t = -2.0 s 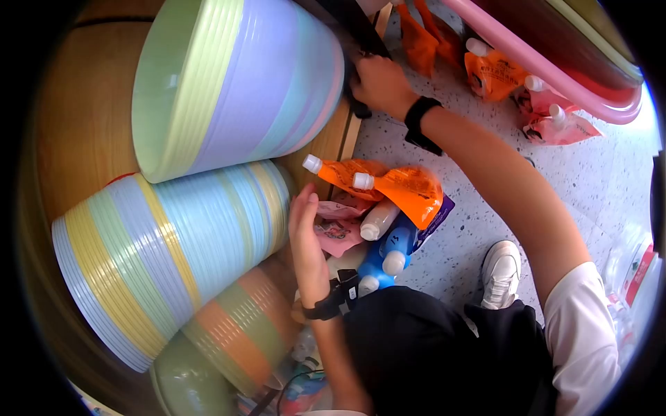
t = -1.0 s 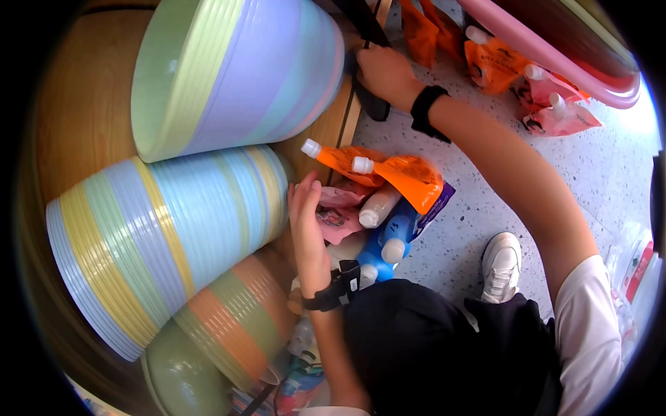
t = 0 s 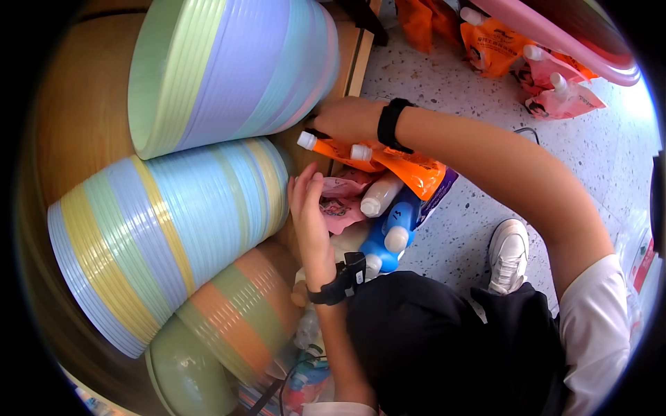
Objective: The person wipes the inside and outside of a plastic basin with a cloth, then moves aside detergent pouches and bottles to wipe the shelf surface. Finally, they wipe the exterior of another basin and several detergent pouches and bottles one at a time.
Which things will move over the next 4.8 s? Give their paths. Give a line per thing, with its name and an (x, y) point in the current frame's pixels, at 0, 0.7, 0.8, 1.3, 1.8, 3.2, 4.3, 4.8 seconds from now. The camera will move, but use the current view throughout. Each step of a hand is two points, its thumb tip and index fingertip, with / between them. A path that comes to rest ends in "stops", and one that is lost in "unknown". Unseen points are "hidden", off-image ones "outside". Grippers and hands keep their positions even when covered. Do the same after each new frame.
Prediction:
gray cleaning cloth: (315, 130) (352, 43) (350, 59) (375, 85) (372, 44) (378, 68) (355, 98) (364, 106)
right hand: (333, 135)/(322, 130) (366, 46)/(357, 27) (363, 62)/(356, 45) (382, 73)/(378, 54) (363, 48)/(378, 38) (375, 39)/(384, 45) (357, 92)/(359, 84) (373, 102)/(367, 91)

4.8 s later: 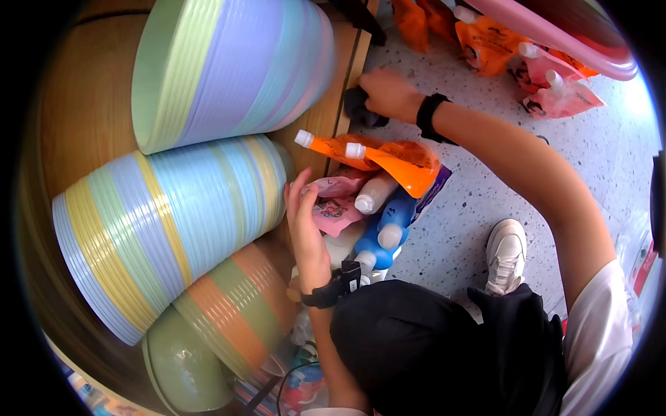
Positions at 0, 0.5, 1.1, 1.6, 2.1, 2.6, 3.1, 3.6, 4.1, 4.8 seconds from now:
gray cleaning cloth: (360, 105) (365, 96) (344, 200) (317, 227) (299, 223) (305, 219) (296, 224) (287, 225) (294, 221) (300, 218)
pair of pink detergent pouches: (554, 87) (554, 87) (554, 87) (554, 87) (553, 86) (550, 90) (492, 111) (372, 114) (347, 129) (372, 119)
left hand: (310, 185)/(308, 168) (311, 185)/(308, 167) (383, 234)/(320, 157) (276, 263)/(245, 222) (273, 260)/(236, 225) (278, 254)/(247, 218) (276, 262)/(242, 227) (273, 256)/(240, 226) (277, 252)/(250, 220) (280, 248)/(253, 217)
right hand: (369, 102)/(364, 90) (379, 100)/(375, 85) (387, 219)/(353, 178) (572, 113)/(580, 93) (573, 89)/(562, 51) (575, 85)/(570, 79) (514, 95)/(507, 90) (377, 100)/(377, 99) (348, 132)/(360, 116) (378, 131)/(376, 83)

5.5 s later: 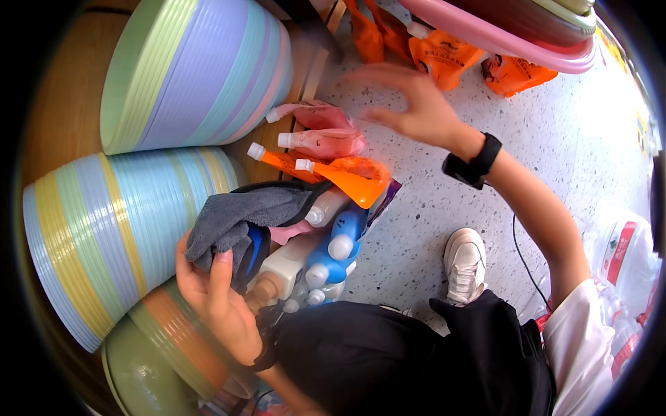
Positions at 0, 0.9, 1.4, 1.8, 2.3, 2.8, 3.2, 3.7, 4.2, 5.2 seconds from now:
gray cleaning cloth: (241, 220) (249, 216) (253, 211) (255, 208) (252, 210) (254, 212) (255, 211) (262, 203) stops
orange detergent pouch: (443, 58) (443, 60) (445, 72) (406, 79) (361, 55) (359, 55) (355, 53) stops
left hand: (223, 250)/(202, 223) (226, 243)/(207, 217) (233, 236)/(214, 210) (237, 231)/(217, 206) (236, 231)/(218, 207) (236, 233)/(218, 208) (236, 232)/(221, 208) (241, 226)/(225, 204) (241, 224)/(226, 201) (245, 223)/(231, 201)
right hand: (368, 108)/(356, 75) (456, 66)/(473, 52) (457, 75)/(458, 75) (413, 85)/(412, 85) (368, 59)/(370, 59) (369, 78)/(390, 64) (369, 77)/(380, 60) (525, 88)/(562, 93) (524, 63)/(531, 54) (536, 62)/(538, 56)

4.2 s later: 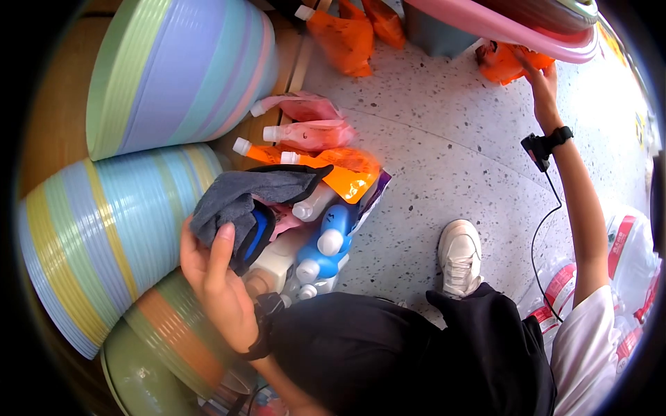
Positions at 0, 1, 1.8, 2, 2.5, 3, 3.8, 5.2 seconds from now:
pair of orange detergent pouches: (510, 62) (514, 66) (456, 96) (407, 99) (343, 85) (357, 74) (316, 80) (334, 82)
right hand: (520, 51)/(528, 42) (533, 50)/(535, 45) (467, 92)/(462, 81) (426, 93)/(420, 81) (354, 74)/(352, 59) (369, 50)/(366, 38) (326, 67)/(323, 53) (358, 107)/(366, 86)

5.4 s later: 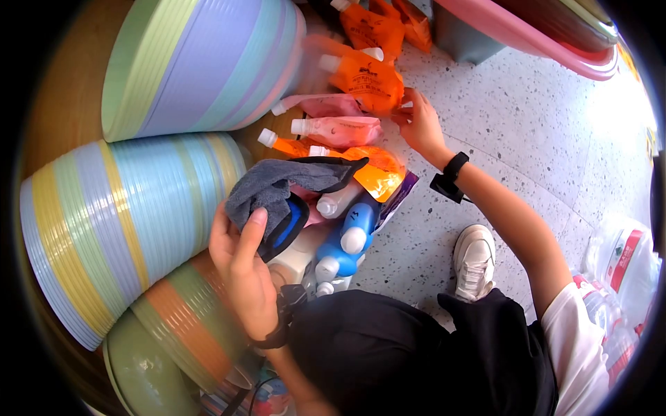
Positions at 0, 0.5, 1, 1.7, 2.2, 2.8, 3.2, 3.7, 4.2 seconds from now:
gray cleaning cloth: (277, 191) (271, 197) (268, 203) (274, 196) (273, 196) (272, 197) (279, 190) (275, 194) (274, 194)
left hand: (259, 209)/(249, 187) (252, 215)/(244, 193) (250, 221)/(240, 199) (257, 213)/(245, 192) (255, 215)/(245, 193) (255, 214)/(244, 192) (261, 208)/(250, 183) (254, 214)/(244, 191) (254, 213)/(244, 191)
right hand: (396, 111)/(401, 92) (418, 103)/(415, 82) (359, 104)/(345, 74) (357, 106)/(349, 99) (379, 102)/(378, 103) (398, 100)/(402, 90) (386, 97)/(391, 90) (422, 111)/(413, 92) (423, 44)/(424, 7)

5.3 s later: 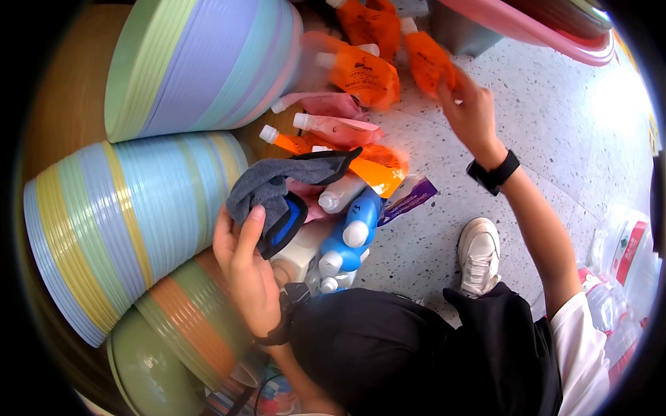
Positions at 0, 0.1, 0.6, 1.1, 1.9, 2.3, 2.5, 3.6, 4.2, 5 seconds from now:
gray cleaning cloth: (276, 189) (278, 188) (274, 192) (202, 218) hidden hidden (85, 356) hidden hidden hidden
orange detergent pouch: (428, 62) (425, 73) (399, 101) (377, 105) hidden hidden hidden hidden hidden hidden
left hand: (255, 207)/(245, 185) (259, 206)/(248, 184) (257, 206)/(247, 186) (197, 251)/(170, 225) (121, 310)/(124, 239) (152, 280)/(156, 231) (165, 270)/(169, 226) (186, 229)/(202, 201) (192, 216)/(194, 192) (186, 231)/(190, 200)
right hand: (442, 79)/(445, 66) (436, 89)/(437, 72) (383, 128)/(404, 104) (438, 146)/(434, 118) unknown

